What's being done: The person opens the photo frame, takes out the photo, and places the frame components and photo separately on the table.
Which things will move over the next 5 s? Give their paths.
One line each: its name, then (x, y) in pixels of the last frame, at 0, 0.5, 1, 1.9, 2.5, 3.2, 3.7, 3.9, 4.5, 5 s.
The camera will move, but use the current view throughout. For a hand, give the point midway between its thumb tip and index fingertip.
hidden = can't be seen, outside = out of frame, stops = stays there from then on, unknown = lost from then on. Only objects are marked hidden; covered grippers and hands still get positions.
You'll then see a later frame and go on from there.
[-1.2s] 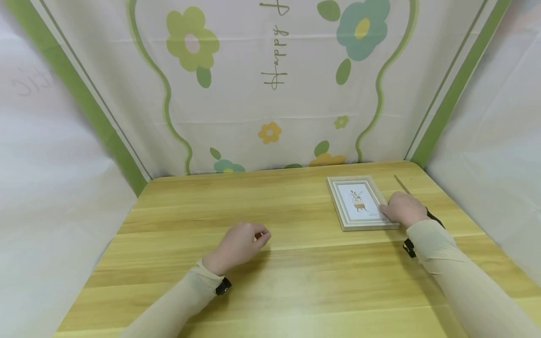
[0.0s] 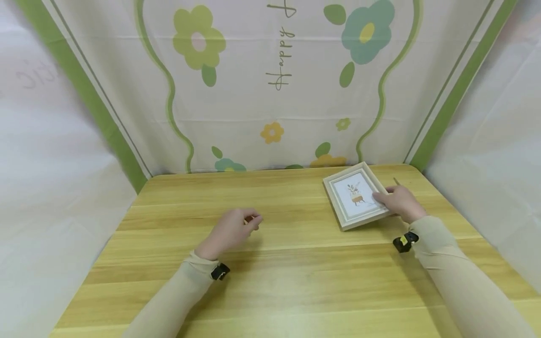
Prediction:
white photo frame: (358, 195) (354, 193) (354, 199) (313, 187) (300, 212) (294, 216) stops
left hand: (262, 224) (247, 210) (238, 206) (230, 204) (223, 203) (221, 202) (221, 202) (221, 202) (229, 203) (247, 208)
right hand: (382, 192) (373, 179) (362, 185) (312, 201) (274, 211) (265, 221) (263, 225) (266, 227) (322, 179) (396, 183)

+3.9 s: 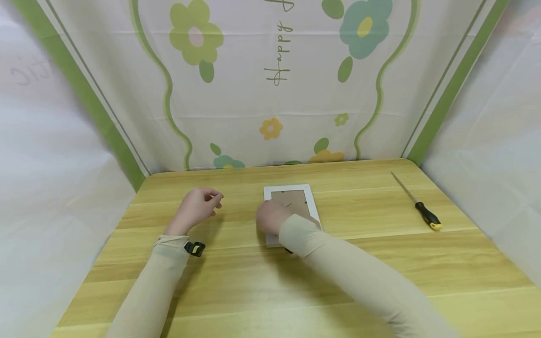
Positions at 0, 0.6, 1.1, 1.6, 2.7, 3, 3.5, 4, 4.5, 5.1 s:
screwdriver with black and yellow handle: (417, 202) (417, 202) (417, 202) (417, 202) (415, 199) (416, 186) (388, 171) (351, 182) (330, 201) (325, 209)
left hand: (221, 199) (228, 199) (247, 204) (264, 209) (275, 221) unknown
right hand: (266, 223) (322, 174) (394, 177) (427, 198) (424, 202) (424, 190) (392, 174) (356, 188) (337, 205) (330, 211)

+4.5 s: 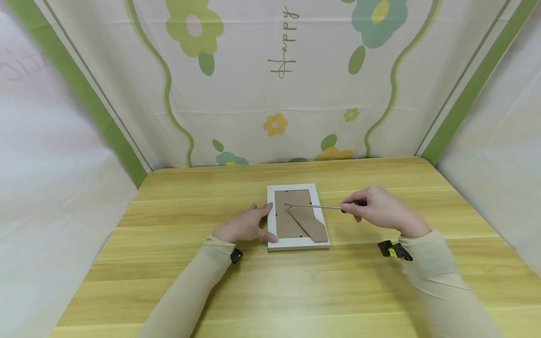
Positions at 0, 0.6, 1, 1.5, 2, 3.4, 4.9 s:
screwdriver with black and yellow handle: (336, 207) (331, 215) (330, 216) (328, 215) (324, 203) (293, 193) (302, 187)
right hand: (344, 209) (337, 215) (336, 216) (336, 216) (333, 202) (306, 193) (319, 191)

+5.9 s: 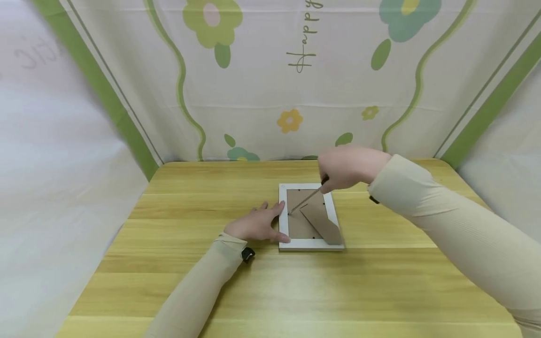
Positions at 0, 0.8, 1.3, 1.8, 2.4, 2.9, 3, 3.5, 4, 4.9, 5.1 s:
screwdriver with black and yellow handle: (318, 190) (346, 210) (342, 212) (335, 203) (317, 193) (303, 192) (301, 192) (295, 192) (292, 193) (336, 179) (344, 183)
right hand: (332, 192) (353, 214) (349, 216) (347, 211) (330, 195) (310, 183) (308, 181) (299, 177) (297, 180) (350, 184) (351, 191)

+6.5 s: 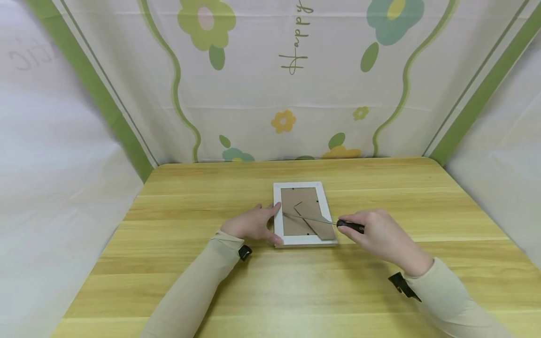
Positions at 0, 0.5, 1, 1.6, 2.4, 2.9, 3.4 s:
screwdriver with black and yellow handle: (333, 223) (330, 220) (323, 210) (301, 197) (287, 189) (281, 189) hidden
right hand: (340, 228) (336, 225) (333, 218) (311, 197) (289, 176) (280, 173) unknown

